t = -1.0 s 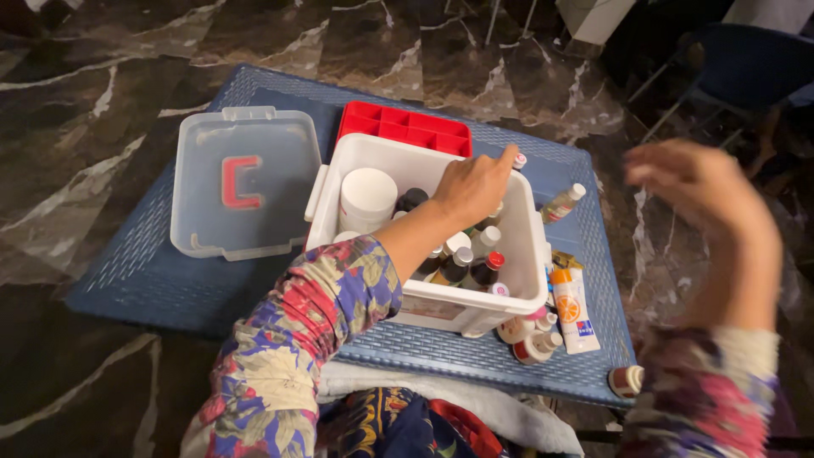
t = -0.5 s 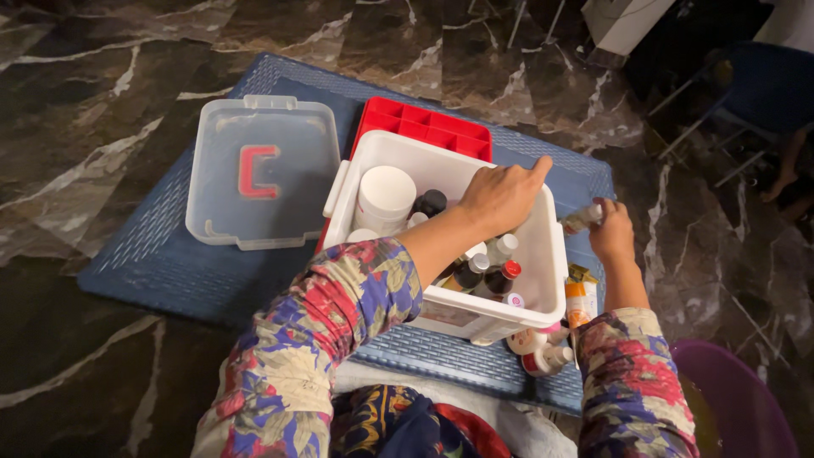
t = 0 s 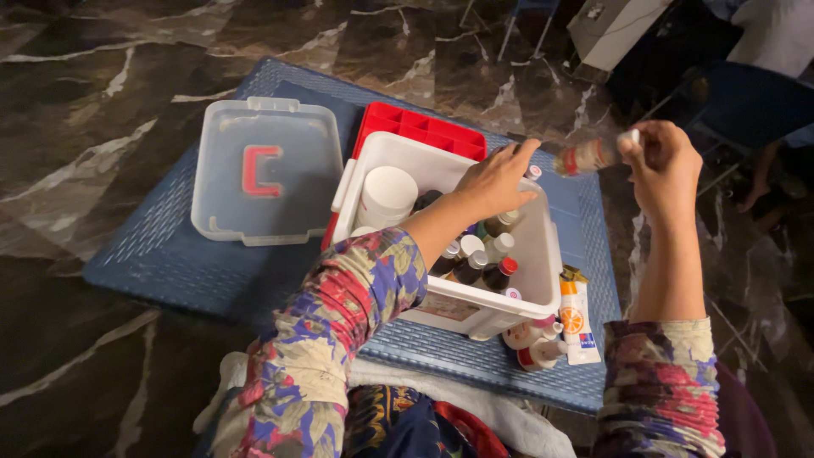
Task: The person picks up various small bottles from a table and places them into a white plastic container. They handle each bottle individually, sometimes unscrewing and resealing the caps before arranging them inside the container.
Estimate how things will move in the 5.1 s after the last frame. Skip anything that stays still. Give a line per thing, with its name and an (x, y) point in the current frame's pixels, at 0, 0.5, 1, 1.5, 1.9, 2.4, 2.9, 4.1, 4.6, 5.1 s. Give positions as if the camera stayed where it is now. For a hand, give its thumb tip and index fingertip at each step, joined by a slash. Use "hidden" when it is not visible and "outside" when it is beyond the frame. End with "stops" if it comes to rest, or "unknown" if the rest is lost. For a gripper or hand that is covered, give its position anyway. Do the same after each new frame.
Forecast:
clear bottle with white cap and red-white label: (593, 154) (513, 143) (511, 154) (508, 154) (507, 162) (510, 177) (507, 168) (522, 180) (515, 173) (520, 173)
left hand: (533, 196)/(533, 142) (521, 174)/(509, 154) (512, 187)/(499, 165) (512, 187)/(498, 166) (505, 194)/(502, 169) (503, 207)/(502, 191) (502, 197)/(500, 178) (516, 180)/(514, 186) (519, 177)/(510, 167) (520, 192)/(516, 174)
right hand: (620, 144)/(631, 138) (531, 114)/(516, 116) (529, 113)/(519, 126) (518, 123)/(510, 123) (530, 125)/(515, 135) (536, 117)/(522, 148) (524, 124)/(520, 129) (545, 126)/(537, 126) (525, 131)/(531, 117) (545, 126)/(532, 121)

